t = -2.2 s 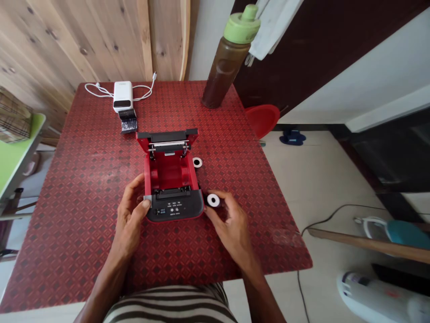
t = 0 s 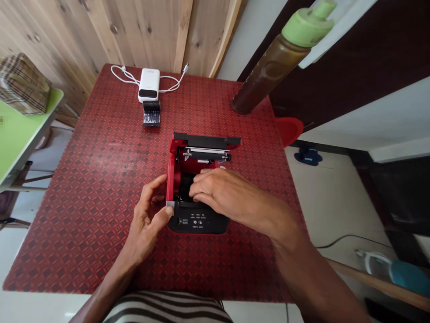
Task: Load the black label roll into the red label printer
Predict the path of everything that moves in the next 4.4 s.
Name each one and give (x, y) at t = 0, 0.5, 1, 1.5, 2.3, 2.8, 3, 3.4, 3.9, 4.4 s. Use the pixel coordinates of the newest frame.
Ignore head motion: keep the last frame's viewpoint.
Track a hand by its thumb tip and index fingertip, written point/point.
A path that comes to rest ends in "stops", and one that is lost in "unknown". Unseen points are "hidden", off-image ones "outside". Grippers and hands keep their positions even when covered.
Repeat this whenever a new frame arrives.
black label roll with white core: (189, 183) (187, 183) (189, 183) (193, 185) (197, 192) hidden hidden hidden hidden (193, 183)
left hand: (172, 202)/(168, 177) (171, 201)/(168, 177) (180, 200)/(177, 179) (187, 196)/(185, 197) (186, 150)/(180, 154) (183, 191)/(172, 168) (183, 191)/(173, 168) (174, 197)/(169, 174) (171, 203)/(169, 178) (172, 201)/(169, 176)
right hand: (196, 192)/(199, 208) (194, 191)/(195, 204) (196, 185)/(197, 199) (194, 201)/(193, 206) (215, 215)/(200, 209) (210, 214)/(207, 201) (211, 213)/(210, 197) (225, 221)/(230, 206) (208, 233)/(220, 211) (210, 232)/(217, 211)

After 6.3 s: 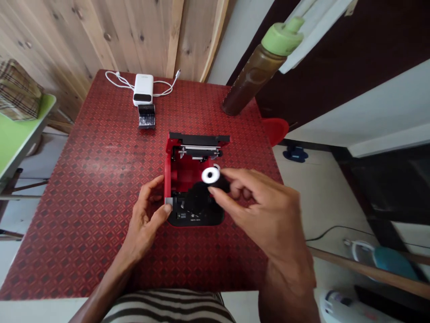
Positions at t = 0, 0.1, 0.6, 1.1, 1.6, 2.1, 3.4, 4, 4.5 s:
black label roll with white core: (216, 167) (216, 167) (216, 167) (216, 167) (228, 167) (292, 205) (189, 180) stops
black label roll with white core: (211, 178) (252, 174) (225, 205) stops
right hand: (216, 183)/(217, 178) (239, 181)/(247, 176) (216, 209)/(216, 206) (235, 196)/(227, 185) (220, 172)/(219, 165) (273, 220)/(258, 190) (194, 184)/(186, 180) (193, 177)/(184, 175) (199, 197)/(190, 203)

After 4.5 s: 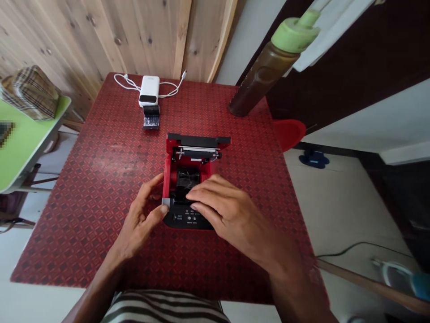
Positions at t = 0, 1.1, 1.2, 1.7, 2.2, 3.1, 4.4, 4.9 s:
black label roll with white core: (189, 178) (189, 178) (189, 178) (189, 178) (189, 178) (189, 178) (265, 166) (222, 177)
left hand: (168, 202)/(167, 175) (173, 185)/(169, 165) (174, 185)/(169, 165) (165, 196)/(166, 176) stops
right hand: (196, 199)/(186, 204) (198, 208)/(191, 204) (197, 208)/(191, 201) (214, 219)/(223, 198) (210, 228)/(227, 206) (201, 184)/(188, 181) (250, 171)/(261, 164) (214, 179)/(219, 174)

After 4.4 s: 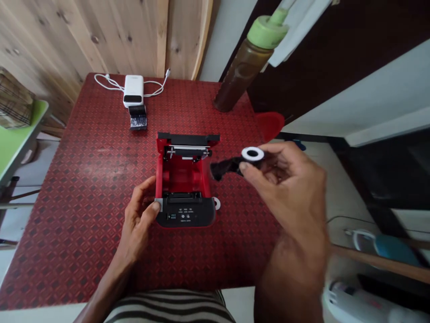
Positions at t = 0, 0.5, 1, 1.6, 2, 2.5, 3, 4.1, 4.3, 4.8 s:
black label roll with white core: (251, 158) (213, 172) stops
black label roll with white core: (216, 204) (216, 204) (216, 204) (252, 214) (184, 183) (179, 178) stops
right hand: (238, 163)/(247, 156) (205, 175)/(210, 170) (225, 205)/(223, 193) (236, 219)/(236, 204) (194, 187)/(183, 183) (187, 179)/(178, 180) (186, 177)/(174, 178) (192, 185)/(180, 188) (190, 187)/(183, 195) (184, 189)/(183, 201)

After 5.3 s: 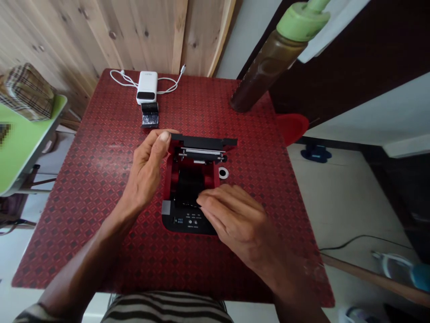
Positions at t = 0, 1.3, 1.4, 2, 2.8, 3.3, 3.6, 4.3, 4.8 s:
black label roll with white core: (190, 180) (190, 180) (190, 180) (190, 180) (190, 180) (187, 179) (185, 180) (194, 182) (230, 214)
left hand: (165, 131)/(179, 140) (175, 188)/(170, 165) (166, 190)/(166, 171) (166, 201)/(166, 177) (168, 200)/(167, 176) (168, 201)/(167, 177) (168, 201)/(166, 177) (168, 201)/(167, 177) (165, 200)/(165, 177)
right hand: (209, 199)/(197, 209) (205, 216)/(202, 199) (212, 221)/(216, 200) (197, 227)/(210, 206) (199, 229)/(209, 208) (192, 179)/(183, 180) (188, 176)/(180, 181) (196, 181)/(193, 180) (226, 217)/(227, 207)

